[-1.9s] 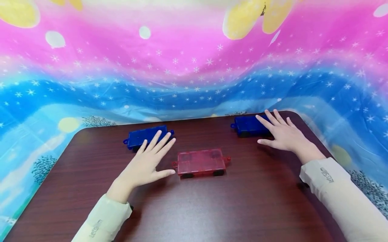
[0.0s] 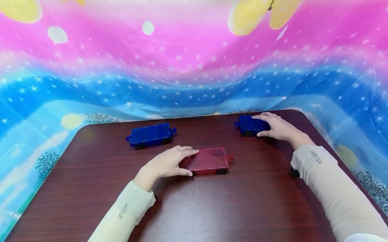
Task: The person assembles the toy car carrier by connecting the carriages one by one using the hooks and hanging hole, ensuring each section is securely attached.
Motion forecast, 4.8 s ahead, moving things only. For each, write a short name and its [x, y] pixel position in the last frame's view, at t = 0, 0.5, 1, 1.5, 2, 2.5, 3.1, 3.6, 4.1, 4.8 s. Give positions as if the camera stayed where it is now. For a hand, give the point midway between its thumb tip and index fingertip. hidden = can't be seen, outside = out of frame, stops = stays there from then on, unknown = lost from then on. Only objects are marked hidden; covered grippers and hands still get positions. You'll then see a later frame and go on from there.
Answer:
blue toy carriage: [258, 124] [261, 127] [264, 132] [261, 136] [261, 143] [263, 148] [260, 153] [259, 155] [259, 157] [263, 157]
right hand: [257, 126] [260, 128] [263, 134] [260, 139] [260, 145] [262, 151] [258, 156] [257, 157] [257, 159] [247, 154]

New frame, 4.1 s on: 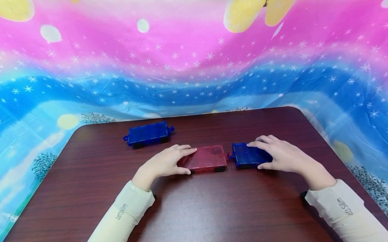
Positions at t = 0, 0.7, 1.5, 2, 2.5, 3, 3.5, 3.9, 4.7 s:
blue toy carriage: [149, 134] [149, 134] [149, 134] [149, 134] [149, 134] [150, 134] [148, 137] [143, 138] [137, 146]
left hand: [195, 162] [180, 156] [138, 136] [150, 131] [156, 131] [158, 133] [157, 136] [151, 138] [145, 146]
right hand: [255, 157] [245, 152] [215, 151] [204, 157] [203, 161] [206, 161] [207, 162] stops

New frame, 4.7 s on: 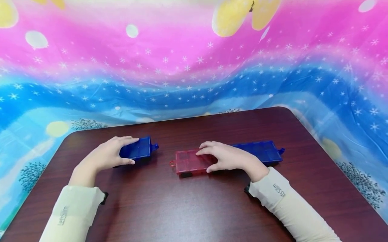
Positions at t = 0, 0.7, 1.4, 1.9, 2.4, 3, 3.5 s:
blue toy carriage: [130, 151] [133, 160] [138, 167] [142, 168] stops
left hand: [138, 151] [142, 160] [147, 168] [150, 168] stops

